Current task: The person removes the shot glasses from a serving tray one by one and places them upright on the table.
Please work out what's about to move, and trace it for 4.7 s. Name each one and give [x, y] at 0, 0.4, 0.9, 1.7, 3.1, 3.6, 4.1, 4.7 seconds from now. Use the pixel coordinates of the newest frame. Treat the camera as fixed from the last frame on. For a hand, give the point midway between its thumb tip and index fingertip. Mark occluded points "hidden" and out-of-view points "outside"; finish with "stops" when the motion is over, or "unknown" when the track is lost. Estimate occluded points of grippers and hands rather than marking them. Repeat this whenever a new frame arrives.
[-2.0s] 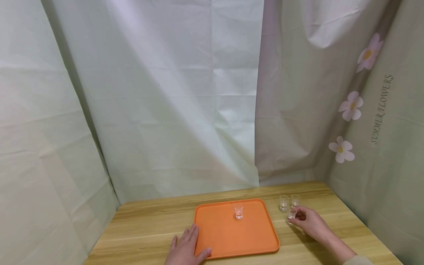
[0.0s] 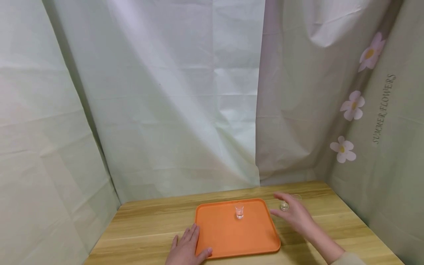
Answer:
clear shot glass: [239, 213] [239, 213] [239, 213] [239, 211] [242, 213] [250, 214] [264, 214] [281, 212]
right hand: [264, 203] [250, 207] [237, 209] [231, 210] [232, 214] [239, 215] [253, 214] [269, 212]

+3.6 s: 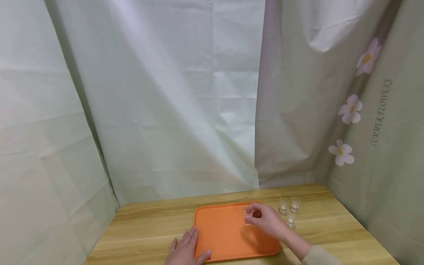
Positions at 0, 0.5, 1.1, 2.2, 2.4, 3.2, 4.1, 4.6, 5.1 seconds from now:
clear shot glass: [249, 216] [263, 216] [280, 214] [302, 212] [306, 212] [308, 216] stops
right hand: [238, 217] [252, 216] [268, 215] [292, 212] [295, 211] [298, 213] [295, 214] stops

